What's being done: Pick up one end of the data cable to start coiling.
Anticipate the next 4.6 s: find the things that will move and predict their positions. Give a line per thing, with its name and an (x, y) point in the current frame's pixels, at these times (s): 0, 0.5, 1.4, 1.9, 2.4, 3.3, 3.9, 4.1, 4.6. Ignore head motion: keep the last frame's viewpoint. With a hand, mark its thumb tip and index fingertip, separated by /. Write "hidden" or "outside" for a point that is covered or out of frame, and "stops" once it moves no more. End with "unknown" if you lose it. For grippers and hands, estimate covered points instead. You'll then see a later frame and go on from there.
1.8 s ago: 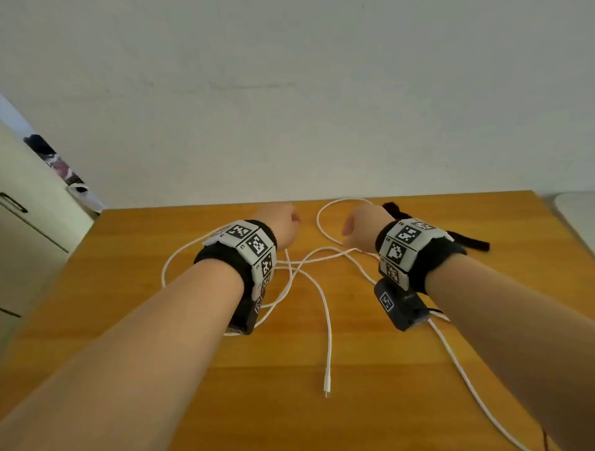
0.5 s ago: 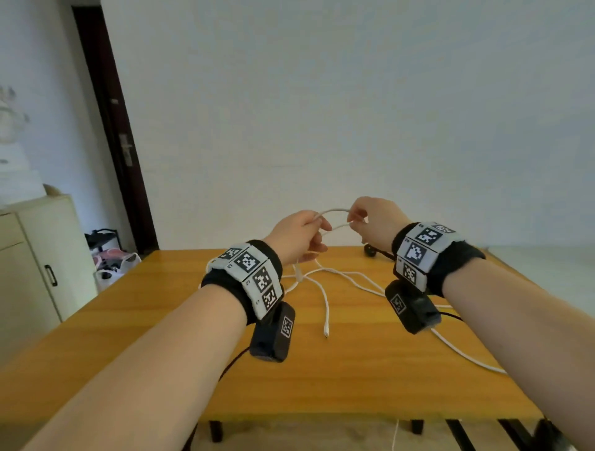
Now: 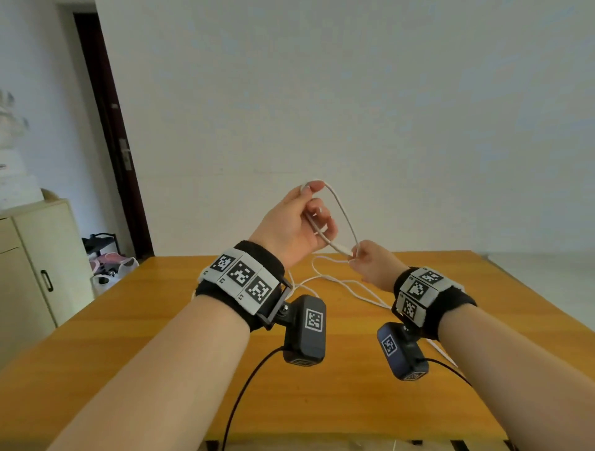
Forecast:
white data cable: (335, 247) (311, 247) (308, 265) (323, 278) (326, 292) (321, 242) (308, 257) (311, 221) (328, 240)
left hand: (309, 188)/(321, 188) (296, 194)/(310, 189) (312, 243)/(321, 233) (322, 238)/(337, 249) (321, 230)/(333, 245) (285, 201)/(304, 197) (305, 208)/(306, 193) (318, 219)/(320, 199) (333, 244)/(337, 223)
right hand: (350, 261)/(352, 260) (344, 240)/(336, 239) (336, 255)/(345, 264) (341, 222)/(341, 227) (343, 227)/(333, 239) (346, 271)/(347, 270) (330, 279)/(336, 278) (331, 271)/(321, 265) (325, 266)/(342, 257)

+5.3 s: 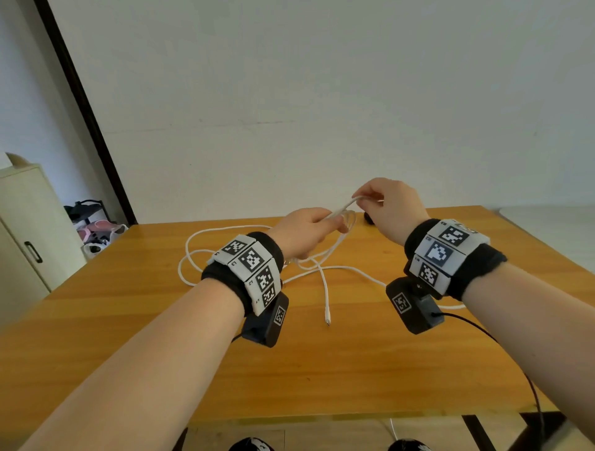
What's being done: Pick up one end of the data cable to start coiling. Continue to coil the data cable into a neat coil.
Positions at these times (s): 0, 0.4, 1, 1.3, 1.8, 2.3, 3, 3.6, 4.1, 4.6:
white data cable: (337, 242) (358, 248) (327, 220) (322, 209) (307, 226) (311, 184) (340, 210) (334, 227) (334, 211) (345, 224)
left hand: (342, 213)/(346, 231) (337, 204)/(334, 228) (284, 160)/(303, 174) (267, 154)/(294, 163) (303, 177)/(315, 188) (324, 183)/(325, 195) (334, 203)/(334, 224) (309, 180)/(313, 207) (298, 168)/(307, 192) (323, 187)/(304, 207)
right hand: (362, 195)/(353, 195) (347, 214)/(340, 213) (360, 217)/(353, 225) (352, 250)/(347, 258) (353, 247)/(325, 238) (335, 230)/(331, 221) (354, 202)/(365, 192) (397, 233)/(390, 219) (363, 203)/(360, 212) (365, 190)/(375, 212)

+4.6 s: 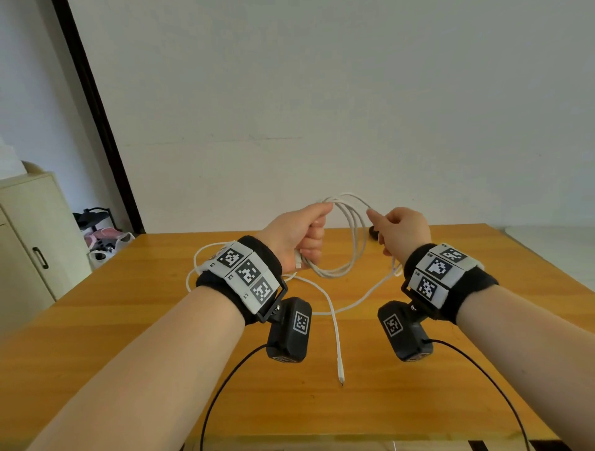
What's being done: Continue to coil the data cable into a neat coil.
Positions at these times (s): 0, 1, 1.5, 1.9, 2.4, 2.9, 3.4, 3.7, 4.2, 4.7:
white data cable: (351, 240) (318, 221) (305, 232) (292, 195) (299, 205) (306, 208) (300, 203) (312, 209) (320, 244) (312, 253)
left hand: (330, 204)/(312, 222) (295, 177)/(298, 183) (292, 176)/(302, 174) (303, 191)/(299, 174) (312, 207)/(313, 196) (319, 212)/(322, 208) (311, 205)/(312, 194) (315, 204)/(325, 214) (335, 215)/(336, 234) (327, 223)/(326, 244)
right hand: (371, 207)/(381, 229) (366, 267)/(356, 270) (358, 256)/(363, 226) (343, 244)/(338, 213) (338, 234)/(334, 213) (347, 219)/(340, 227) (354, 232)/(350, 241) (362, 224)/(359, 234) (376, 203)/(371, 214) (371, 203)/(366, 212)

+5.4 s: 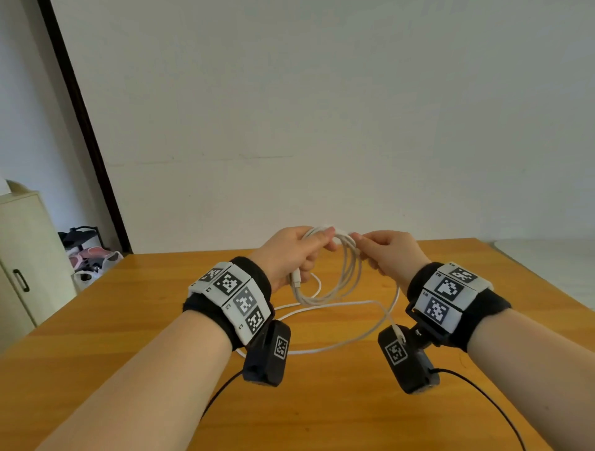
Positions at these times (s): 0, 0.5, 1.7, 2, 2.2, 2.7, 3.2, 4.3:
white data cable: (342, 270) (352, 274) (310, 232) (297, 231) (294, 231) (291, 214) (306, 230) (329, 292)
left hand: (333, 226)/(334, 248) (339, 223)/(332, 250) (269, 193)/(281, 210) (252, 193)/(266, 208) (258, 190)/(275, 204) (301, 210)/(305, 224) (324, 233)/(317, 245) (335, 265)/(327, 268)
right hand: (352, 229)/(349, 245) (358, 224)/(351, 235) (350, 287)/(334, 262) (349, 284)/(345, 280) (347, 277)/(333, 270) (328, 272)/(317, 270) (322, 268)/(335, 256) (336, 258)/(335, 259)

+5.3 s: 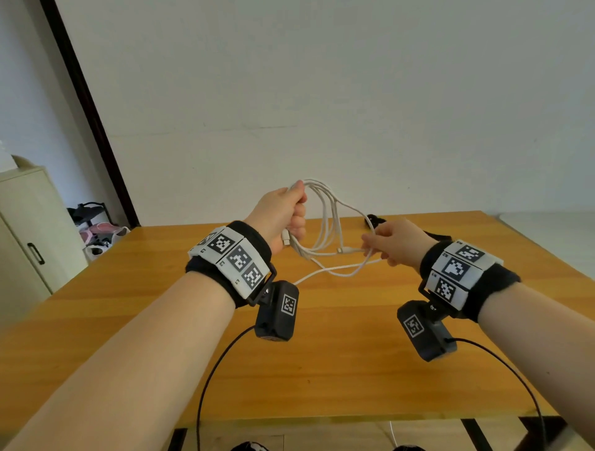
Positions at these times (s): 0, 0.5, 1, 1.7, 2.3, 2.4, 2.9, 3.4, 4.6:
white data cable: (325, 228) (333, 229) (331, 201) (309, 196) (300, 185) (302, 191) (296, 196) (305, 196) (351, 238)
left hand: (302, 182)/(303, 200) (306, 186)/(308, 206) (286, 162)/(298, 179) (273, 160)/(288, 177) (311, 188)/(312, 202) (318, 193)/(318, 207) (324, 202)/(317, 210) (311, 191)/(313, 204) (354, 199)/(342, 217)
right hand: (362, 233)/(363, 248) (388, 189)/(371, 191) (354, 236)/(349, 230) (342, 243)/(337, 234) (328, 253)/(319, 245) (325, 254)/(319, 245) (331, 254)/(328, 238) (349, 207)/(354, 214) (355, 191)/(352, 194)

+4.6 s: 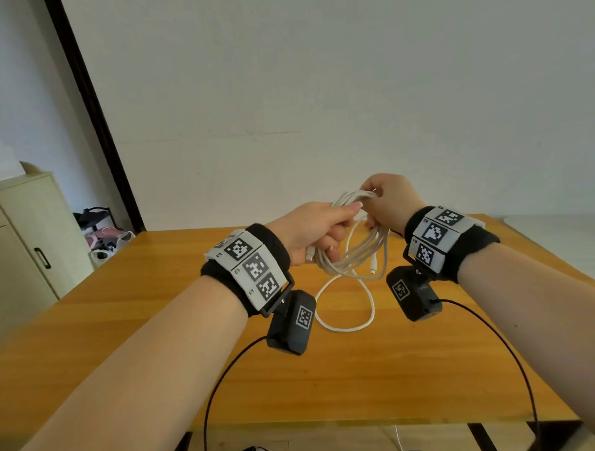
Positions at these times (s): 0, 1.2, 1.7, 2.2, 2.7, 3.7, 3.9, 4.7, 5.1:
white data cable: (355, 242) (317, 199) (309, 199) (297, 190) (288, 196) (327, 236) (328, 237) (334, 233) (333, 228)
left hand: (358, 204)/(346, 222) (285, 164)/(292, 185) (306, 174)/(303, 195) (321, 194)/(326, 205) (329, 202)/(322, 216) (347, 229)/(333, 239) (338, 225)/(333, 241) (328, 200)/(331, 216) (324, 197)/(329, 214)
right hand: (359, 195)/(357, 199) (356, 260)/(351, 265) (355, 255)/(348, 265) (338, 239)/(328, 242) (340, 238)/(344, 237) (354, 214)/(350, 214) (359, 212)/(351, 208) (376, 229)/(360, 227) (342, 205)/(360, 232)

